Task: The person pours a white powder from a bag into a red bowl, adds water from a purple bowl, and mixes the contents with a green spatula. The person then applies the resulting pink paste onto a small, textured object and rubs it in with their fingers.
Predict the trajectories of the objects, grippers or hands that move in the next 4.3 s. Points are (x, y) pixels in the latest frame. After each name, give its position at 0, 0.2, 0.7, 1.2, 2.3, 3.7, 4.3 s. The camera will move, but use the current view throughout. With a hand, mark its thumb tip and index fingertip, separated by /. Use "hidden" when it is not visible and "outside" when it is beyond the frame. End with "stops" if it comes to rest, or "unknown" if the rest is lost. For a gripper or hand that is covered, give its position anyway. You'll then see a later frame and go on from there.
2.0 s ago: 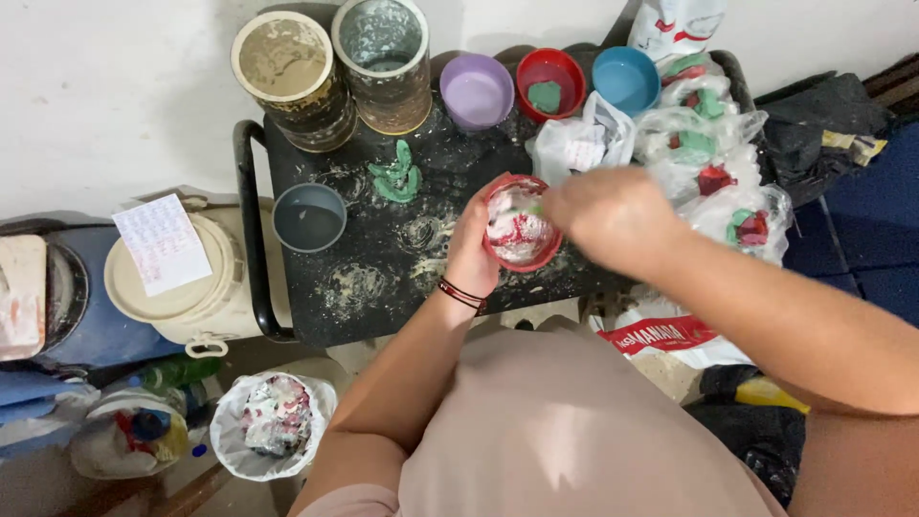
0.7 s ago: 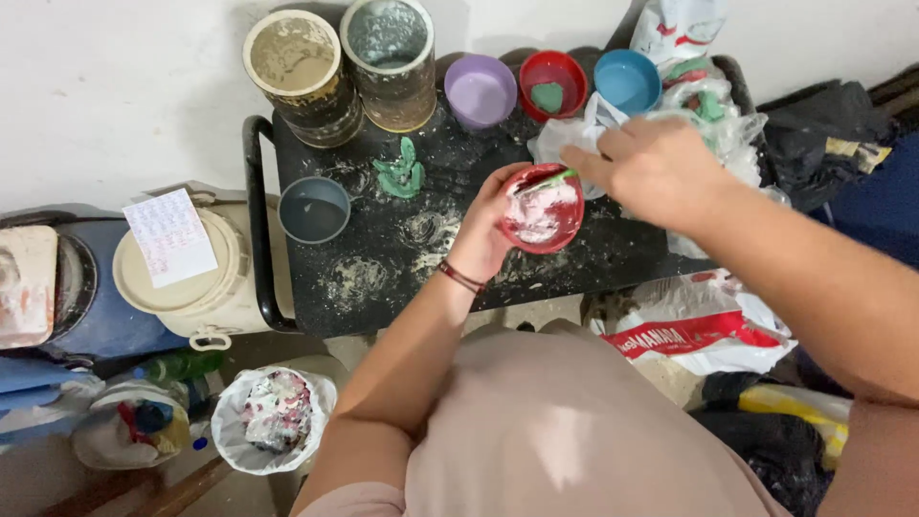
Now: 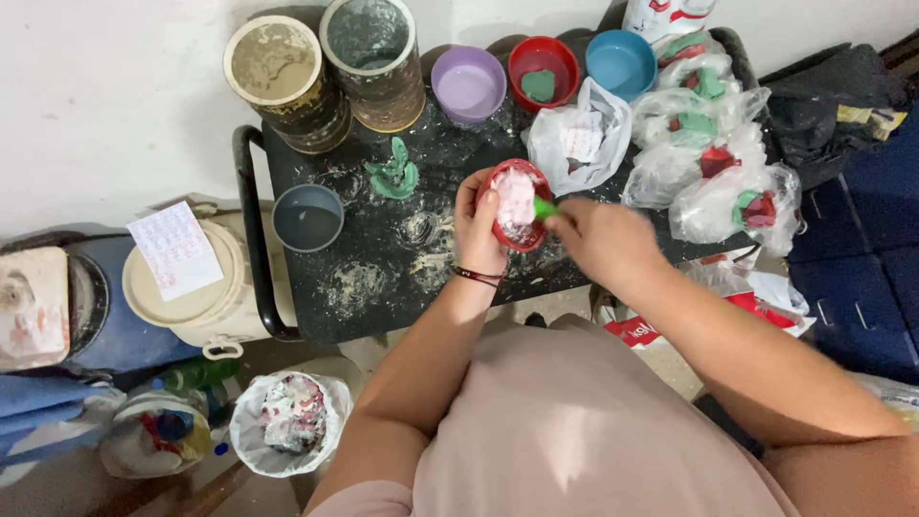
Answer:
red mixing bowl: (517, 205) (513, 200) (510, 198) (511, 199) (522, 196) (506, 180) (520, 192)
green spatula: (544, 210) (548, 211) (549, 195) (558, 184) (531, 242) (558, 174) (533, 150)
left hand: (496, 193)/(489, 177) (483, 189)/(489, 172) (494, 181)/(493, 150) (510, 197)/(497, 151) (495, 196)/(479, 161) (513, 179)/(498, 128) (500, 182)/(502, 148)
right hand: (553, 227)/(561, 217) (574, 229)/(552, 206) (583, 209)/(555, 188) (572, 194)/(567, 188) (539, 255)/(532, 263) (572, 186)/(566, 176) (559, 135)/(541, 128)

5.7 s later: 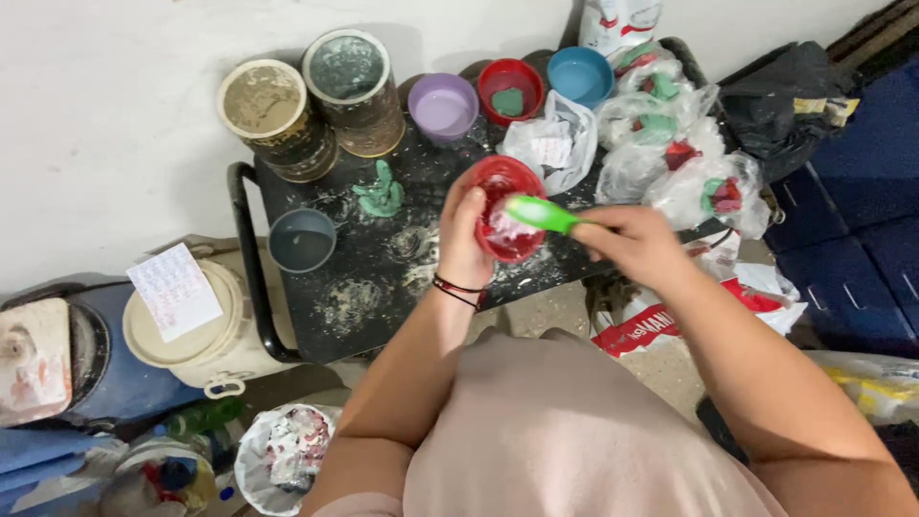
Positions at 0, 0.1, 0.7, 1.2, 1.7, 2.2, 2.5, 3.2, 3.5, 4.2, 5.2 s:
red mixing bowl: (504, 208) (543, 205) (648, 212) (678, 212) (700, 190) (712, 185) (721, 184) (555, 207) (558, 219) (595, 219) (595, 219)
green spatula: (553, 218) (558, 219) (584, 178) (599, 168) (591, 199) (584, 182) (614, 152) (610, 250) (629, 246) (615, 253) (628, 246)
perforated metal dental impression tray: hidden hidden hidden hidden hidden hidden hidden (467, 265) (467, 265) (463, 259) (575, 239)
left hand: (490, 186)/(488, 164) (492, 181)/(494, 162) (563, 212)/(549, 165) (571, 197)/(546, 166) (553, 184)/(558, 146) (571, 187)/(559, 143) (578, 187)/(566, 143) (503, 204)/(512, 192) (530, 220)/(538, 200) (435, 279)/(437, 272) (544, 252)/(554, 248)
right hand: (577, 230)/(571, 227) (584, 225)/(581, 241) (603, 180)/(596, 168) (641, 156)/(632, 150) (639, 210)/(625, 198) (632, 199)/(617, 181) (653, 157)/(646, 145) (624, 257)/(606, 261) (636, 249)/(620, 255) (623, 261)/(610, 263) (653, 262)/(645, 238)

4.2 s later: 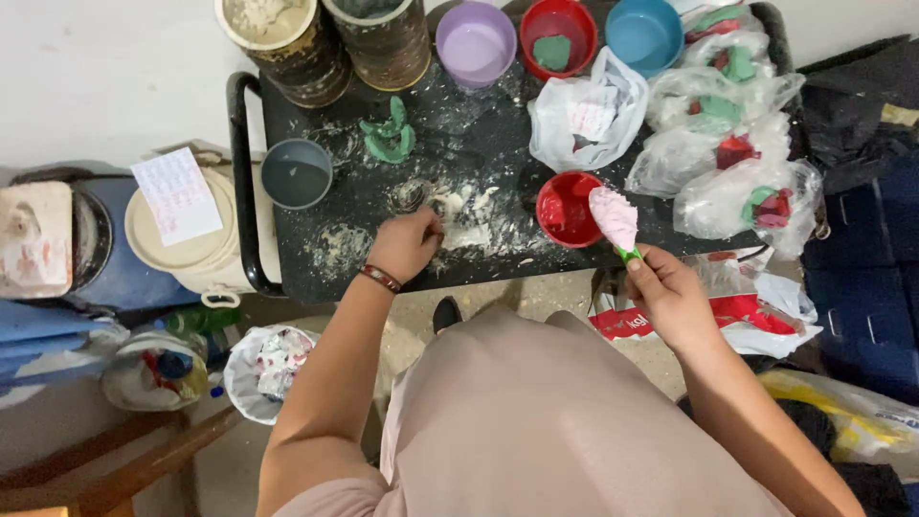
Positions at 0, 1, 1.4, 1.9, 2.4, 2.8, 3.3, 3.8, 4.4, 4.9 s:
green spatula: (627, 251) (636, 247) (651, 246) (630, 215) (624, 220) (637, 224) (664, 230) (656, 237) (661, 237) (581, 256)
perforated metal dental impression tray: (465, 223) (583, 235) (599, 267) (588, 202) (574, 186) (599, 225) (577, 224) (569, 221) (571, 214) (538, 205)
left hand: (433, 238)/(436, 230) (547, 241)/(559, 237) (559, 266)/(559, 279) (559, 226)/(559, 233) (539, 208)/(546, 222) (559, 241)/(573, 238) (543, 240)/(555, 244) (533, 238)/(533, 259) (538, 234)/(549, 243) (514, 231)/(521, 239)
right hand: (634, 261)/(620, 261) (666, 274)/(663, 246) (702, 265)/(681, 254) (654, 266)/(658, 232) (669, 254)/(648, 233) (669, 256)/(662, 226) (690, 270)/(693, 242) (675, 282)/(680, 249) (677, 283)/(673, 252) (613, 268)/(598, 280)

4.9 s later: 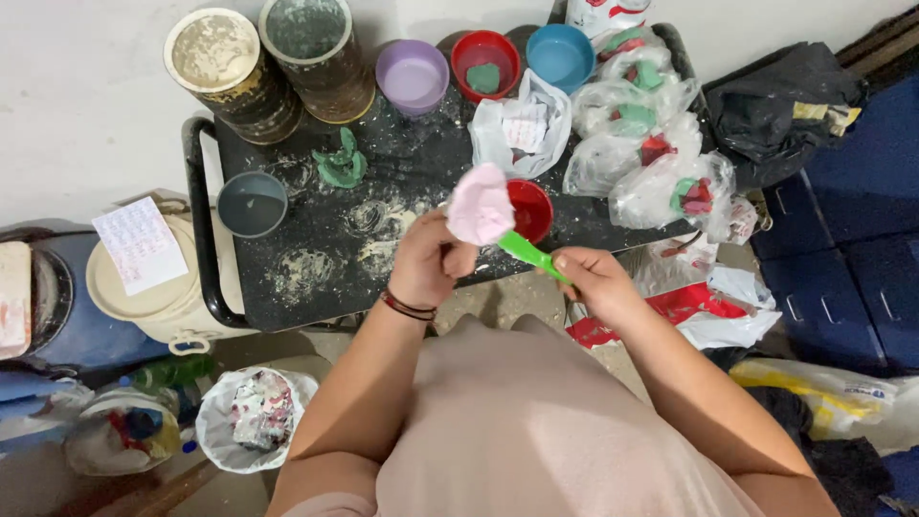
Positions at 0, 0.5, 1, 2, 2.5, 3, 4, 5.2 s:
green spatula: (533, 256) (515, 210) (528, 212) stops
perforated metal dental impression tray: (480, 207) (409, 230) (366, 257) (376, 263) (389, 270) (508, 237) (566, 223) (565, 231)
green dental cast: (482, 78) (482, 78) (489, 61) (503, 25) (622, 50) (891, 299) (626, 227) (584, 233)
left hand: (462, 234)/(470, 241) (396, 257)/(404, 254) (350, 273)/(353, 292) (356, 281)/(362, 299) (368, 286)/(384, 299) (487, 245)/(491, 271) (545, 216)/(544, 225) (538, 212)/(540, 222)
right hand: (557, 259)/(546, 272) (534, 174)/(532, 161) (501, 80)/(490, 75) (520, 29)/(518, 9) (629, 46)/(611, 51) (897, 323)/outside (601, 265)/(642, 205) (570, 270)/(602, 220)

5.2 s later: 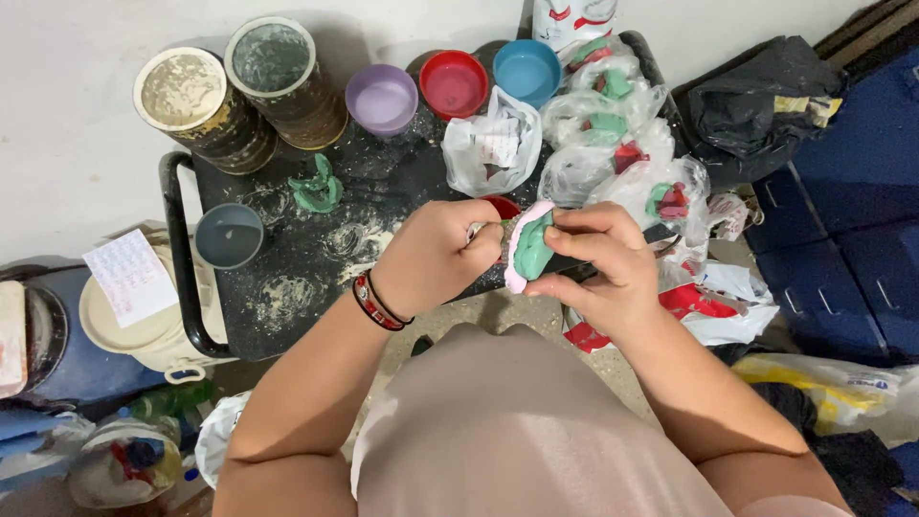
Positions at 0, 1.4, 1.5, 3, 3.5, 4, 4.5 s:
perforated metal dental impression tray: (518, 246) (556, 251) (555, 252) (531, 178) (541, 189) (525, 170) (509, 168)
green dental cast: (534, 247) (539, 274) (538, 276) (536, 207) (555, 211) (525, 198) (509, 191)
left hand: (491, 228)/(496, 237) (557, 279)/(534, 220) (556, 279)/(535, 221) (548, 230)/(502, 167) (557, 213)/(512, 183) (533, 222)/(491, 175) (521, 217)/(473, 173)
right hand: (526, 285)/(552, 234) (544, 290)/(568, 236) (544, 289)/(569, 235) (588, 270)/(713, 187) (521, 293)/(655, 197) (580, 292)/(714, 184) (573, 306)/(692, 201)

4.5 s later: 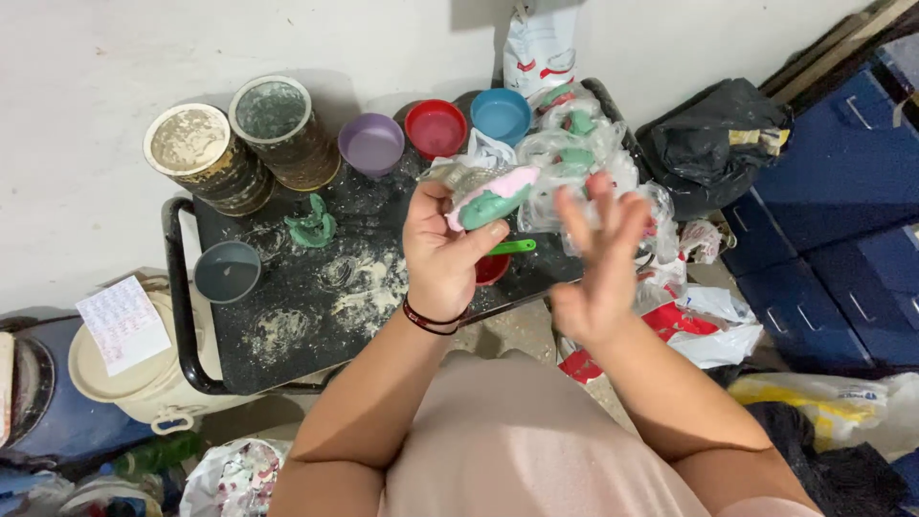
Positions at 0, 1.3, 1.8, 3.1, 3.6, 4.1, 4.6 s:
perforated metal dental impression tray: (488, 187) (514, 205) (521, 196) (538, 212) (544, 214) (523, 224) (527, 312)
green dental cast: (490, 207) (536, 212) (546, 206) (563, 222) (569, 228) hidden hidden
left hand: (502, 230)/(457, 193) (527, 222)/(518, 170) (548, 225)/(516, 170) (548, 236)/(528, 192) (547, 235)/(529, 204) (520, 221)/(525, 213) (481, 330)/(504, 319)
right hand: (554, 303)/(646, 202) (500, 332)/(490, 323) (537, 287)/(511, 260) (559, 298)/(548, 265) (564, 340)/(588, 281) (710, 243)/(773, 150) (631, 233)/(566, 155)

